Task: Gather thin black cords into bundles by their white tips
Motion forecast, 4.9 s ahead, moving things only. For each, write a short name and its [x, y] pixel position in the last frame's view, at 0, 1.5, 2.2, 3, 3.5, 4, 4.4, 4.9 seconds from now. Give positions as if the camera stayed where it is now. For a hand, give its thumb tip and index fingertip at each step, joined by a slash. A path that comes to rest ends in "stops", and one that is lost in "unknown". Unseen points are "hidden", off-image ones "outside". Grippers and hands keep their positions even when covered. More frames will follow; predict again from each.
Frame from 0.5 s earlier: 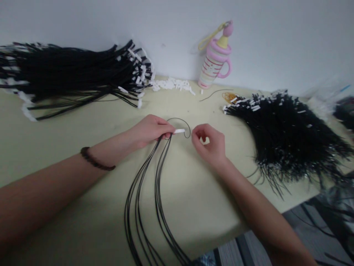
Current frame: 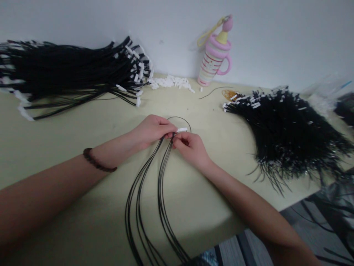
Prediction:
black cord bundle with white connectors: [161, 171] [159, 162] [159, 163] [158, 165] [158, 165] [154, 171] [154, 172] [156, 168]
left hand: [176, 131]/[173, 136] [169, 122]/[164, 124] [169, 123]/[165, 125] [170, 124]/[167, 129] [170, 124]/[167, 129] [172, 134]/[169, 139] [173, 135]/[170, 139] [172, 129]/[168, 134]
right hand: [175, 141]/[173, 146] [187, 144]/[196, 152] [187, 143]/[196, 152] [188, 140]/[196, 151] [189, 140]/[194, 151] [188, 140]/[187, 145] [187, 140]/[186, 144] [187, 136]/[184, 134]

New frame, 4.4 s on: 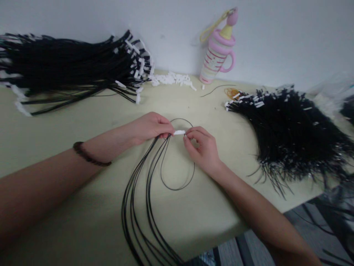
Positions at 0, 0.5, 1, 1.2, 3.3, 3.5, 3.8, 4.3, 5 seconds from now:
black cord bundle with white connectors: [152, 171] [154, 167] [154, 168] [154, 169] [161, 172] [160, 171] [159, 157] [153, 176] [165, 169]
right hand: [187, 139]/[186, 143] [187, 135]/[184, 133] [188, 135]/[188, 137] [186, 135]/[188, 138] [187, 137]/[188, 142] [186, 136]/[186, 139] [189, 138]/[188, 137] [205, 120]/[199, 115] [173, 135]/[171, 141]

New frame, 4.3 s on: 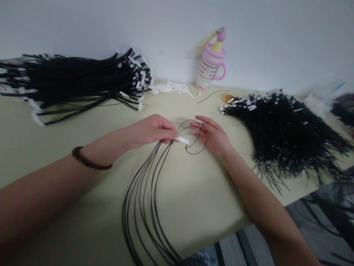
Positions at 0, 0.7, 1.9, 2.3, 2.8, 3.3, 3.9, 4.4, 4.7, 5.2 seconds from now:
black cord bundle with white connectors: [156, 176] [167, 170] [171, 169] [173, 165] [173, 165] [172, 163] [172, 162] [173, 167] stops
left hand: [178, 138]/[175, 145] [176, 130]/[174, 136] [177, 129]/[174, 136] [175, 127]/[174, 133] [175, 128]/[173, 134] [172, 124]/[171, 128] [172, 123]/[171, 126] [174, 128]/[174, 133] [175, 129]/[173, 137] [175, 130]/[173, 137]
right hand: [201, 123]/[196, 119] [173, 138]/[172, 144] [175, 146]/[177, 143] [219, 121]/[212, 125] [242, 106]/[237, 110] [188, 145]/[192, 153] [187, 143]/[188, 152] [186, 135]/[182, 139] [193, 126]/[186, 130] [199, 131]/[198, 136]

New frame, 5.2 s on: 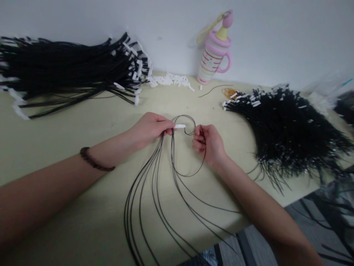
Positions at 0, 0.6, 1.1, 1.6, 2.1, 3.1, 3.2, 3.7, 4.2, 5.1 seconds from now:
black cord bundle with white connectors: [173, 166] [173, 166] [173, 166] [173, 165] [176, 165] [175, 169] [175, 169] [175, 170] [169, 151] [165, 171]
left hand: [175, 126]/[172, 134] [174, 125]/[173, 133] [174, 126]/[173, 133] [174, 125]/[174, 131] [179, 124]/[178, 127] [179, 127]/[179, 130] [179, 128]/[179, 132] [180, 130]/[180, 135] [168, 106]/[169, 112] [176, 127]/[174, 135]
right hand: [201, 128]/[199, 134] [187, 131]/[186, 130] [187, 132]/[187, 134] [190, 134]/[188, 137] [193, 130]/[192, 135] [193, 131]/[192, 135] [192, 131]/[191, 134] [188, 134]/[183, 134] [189, 138]/[188, 139] [210, 122]/[198, 117]

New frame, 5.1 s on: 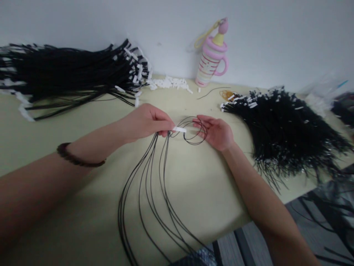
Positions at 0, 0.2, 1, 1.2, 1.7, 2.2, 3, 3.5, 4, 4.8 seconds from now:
black cord bundle with white connectors: [163, 170] [164, 170] [166, 166] [169, 167] [169, 166] [167, 162] [167, 162] [167, 164] [167, 166] [166, 168]
left hand: [174, 127]/[171, 135] [173, 128]/[172, 136] [172, 125]/[169, 132] [173, 125]/[172, 132] [173, 126]/[173, 130] [170, 122]/[167, 128] [171, 122]/[169, 127] [172, 124]/[170, 129] [172, 124]/[172, 129] [172, 128]/[172, 134]
right hand: [207, 122]/[195, 118] [198, 125]/[198, 118] [174, 137]/[174, 144] [171, 140]/[171, 145] [173, 138]/[174, 144] [247, 102]/[243, 100] [190, 126]/[191, 132] [184, 131]/[182, 135] [184, 132]/[182, 137] [184, 135]/[183, 140]

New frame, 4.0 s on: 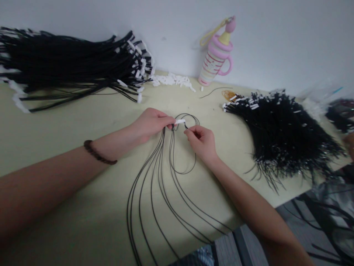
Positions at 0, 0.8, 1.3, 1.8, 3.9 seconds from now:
black cord bundle with white connectors: [170, 164] [169, 166] [170, 165] [168, 155] [168, 158]
left hand: [176, 122]/[176, 127] [176, 126]/[176, 132] [180, 126]/[176, 131] [174, 116]/[174, 120] [175, 119]/[171, 122]
right hand: [187, 131]/[185, 135] [188, 133]/[187, 139] [188, 132]/[185, 137] [191, 133]/[188, 132] [194, 131]/[192, 135]

